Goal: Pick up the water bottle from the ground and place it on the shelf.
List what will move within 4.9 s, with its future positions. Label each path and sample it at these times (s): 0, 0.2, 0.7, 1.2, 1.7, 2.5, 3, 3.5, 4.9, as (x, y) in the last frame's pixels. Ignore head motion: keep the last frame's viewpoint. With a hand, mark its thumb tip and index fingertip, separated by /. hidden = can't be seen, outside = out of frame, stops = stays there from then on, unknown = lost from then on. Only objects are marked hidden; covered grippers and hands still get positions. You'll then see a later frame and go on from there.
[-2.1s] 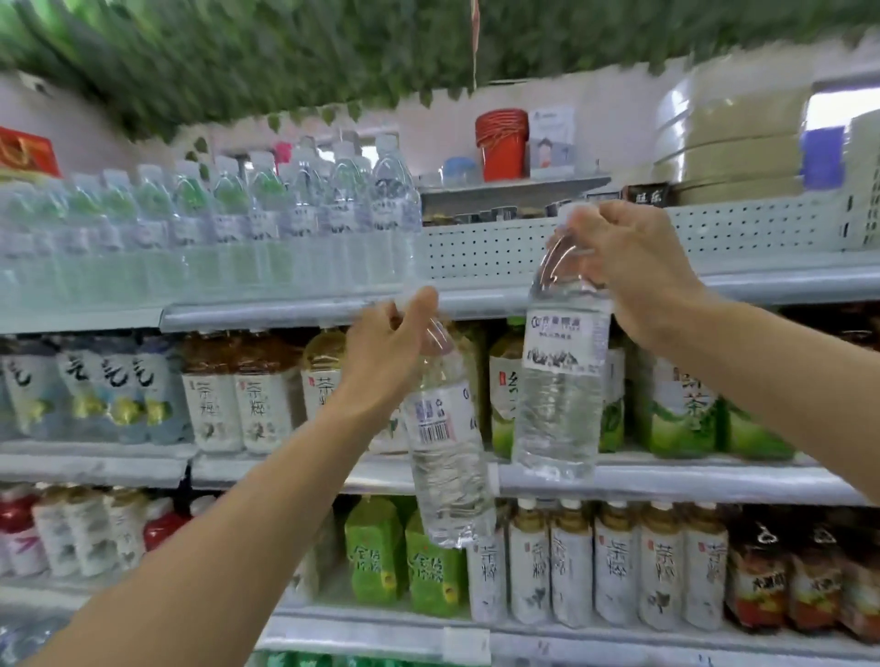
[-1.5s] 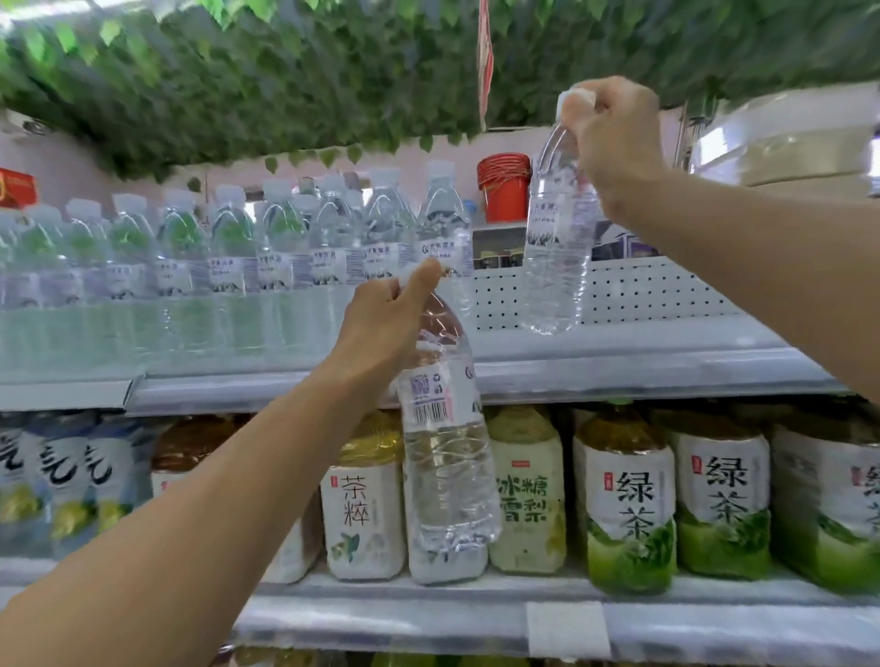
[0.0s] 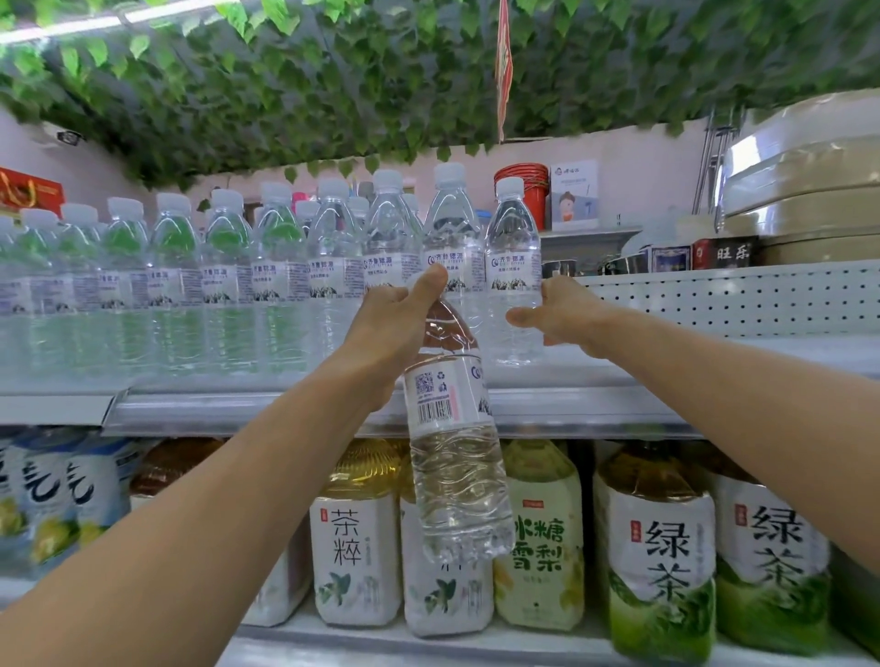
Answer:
clear water bottle with white cap: (454, 424) (454, 421) (473, 344) (490, 357) (474, 357) (524, 267) stops
left hand: (442, 261)/(449, 317) (443, 256)/(458, 316) (466, 152)/(460, 216) (475, 163)/(480, 205) (435, 134)/(473, 186) (474, 246)/(443, 162) (474, 251)/(440, 172) (482, 281)/(449, 207) unknown
right hand: (502, 314)/(515, 313) (504, 284)/(528, 270) (443, 382)/(444, 355) (432, 413)/(492, 345) (459, 425)/(454, 378) (488, 306)/(519, 280) (506, 308)/(512, 287) (515, 320)/(547, 284) unknown

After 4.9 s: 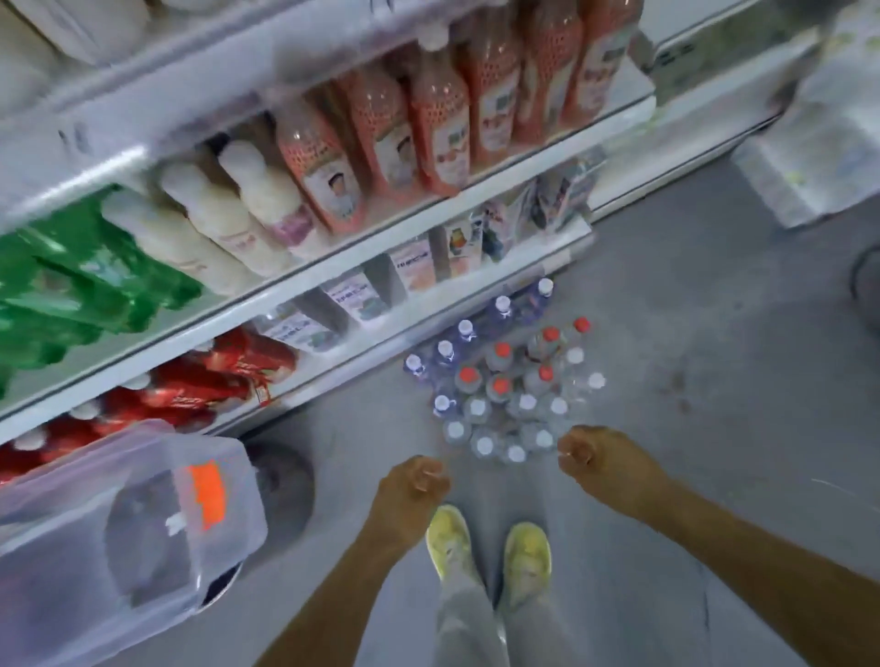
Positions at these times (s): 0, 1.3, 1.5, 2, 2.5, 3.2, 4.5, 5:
clear water bottle with white cap: (513, 447) (515, 465) (519, 467) hidden hidden hidden hidden hidden
clear water bottle with white cap: (458, 430) (454, 465) (444, 481) hidden hidden hidden hidden hidden
left hand: (457, 480)/(447, 477) (460, 471)/(444, 450) (447, 483)/(434, 464) unknown
right hand: (566, 457)/(579, 472) (516, 466)/(526, 439) (528, 465)/(534, 439) unknown

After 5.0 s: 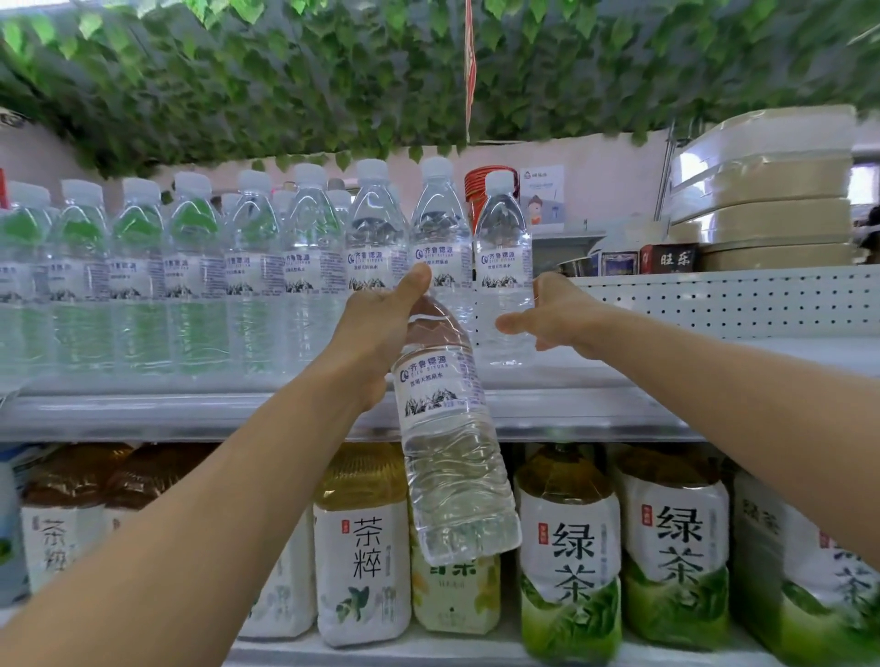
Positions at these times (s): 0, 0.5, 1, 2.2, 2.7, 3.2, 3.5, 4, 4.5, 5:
clear water bottle with white cap: (503, 272) (499, 271) (507, 245) hidden hidden hidden hidden hidden hidden hidden
clear water bottle with white cap: (450, 426) (451, 419) (477, 337) (504, 265) (509, 249) stops
left hand: (432, 265)/(442, 309) (433, 265)/(444, 308) (436, 141)/(464, 210) (462, 245)/(441, 169) (483, 313)/(462, 249) outside outside unknown
right hand: (489, 324)/(518, 308) (492, 310)/(521, 287) (438, 339)/(462, 320) (486, 314)/(521, 289) (532, 330)/(548, 278) outside outside unknown

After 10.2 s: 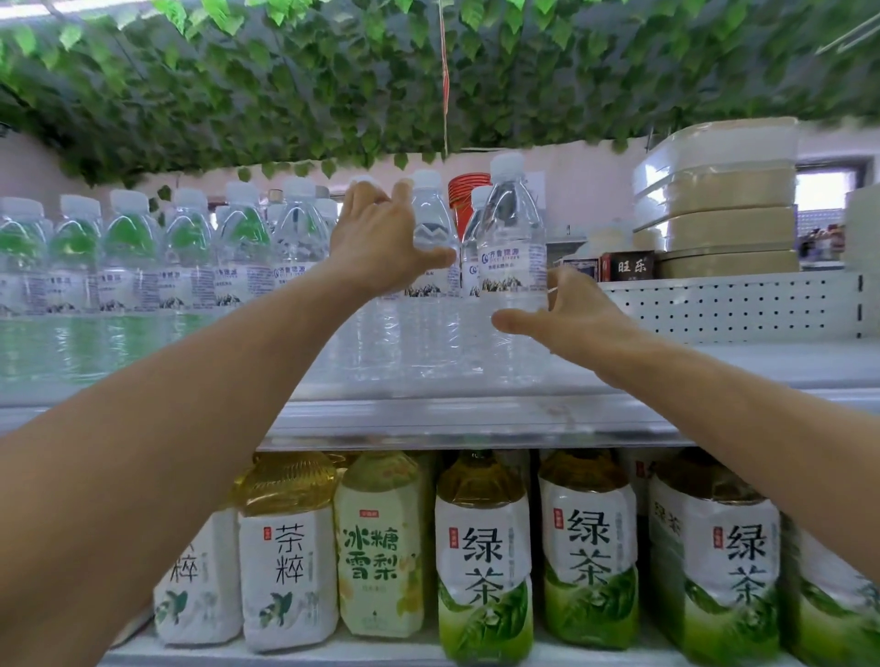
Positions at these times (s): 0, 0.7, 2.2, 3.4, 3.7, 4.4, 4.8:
clear water bottle with white cap: (513, 268) (490, 271) hidden hidden hidden hidden hidden
left hand: (460, 250)/(405, 180) (458, 250)/(404, 184) outside unknown
right hand: (488, 317)/(519, 289) (469, 319)/(519, 279) outside unknown

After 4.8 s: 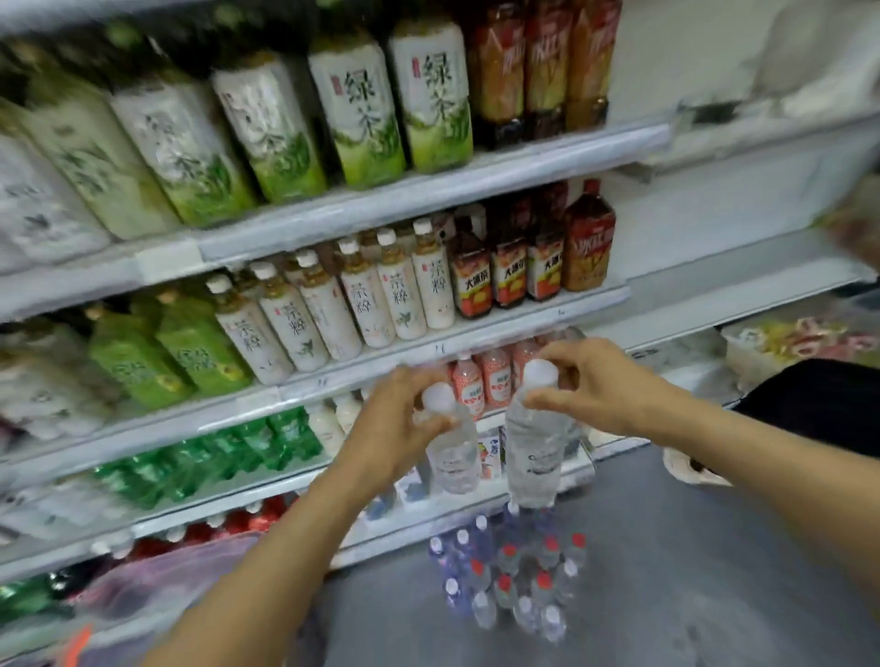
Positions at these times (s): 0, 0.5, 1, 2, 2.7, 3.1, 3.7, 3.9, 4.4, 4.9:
clear water bottle with white cap: (536, 435) (537, 144) outside outside outside outside outside stops
clear water bottle with white cap: (450, 440) (408, 151) outside outside outside outside outside outside outside outside
left hand: (457, 418)/(456, 389) (352, 105)/(339, 91) outside outside outside outside outside outside outside outside
right hand: (518, 398)/(538, 391) (459, 69)/(499, 92) outside outside outside outside outside outside outside outside

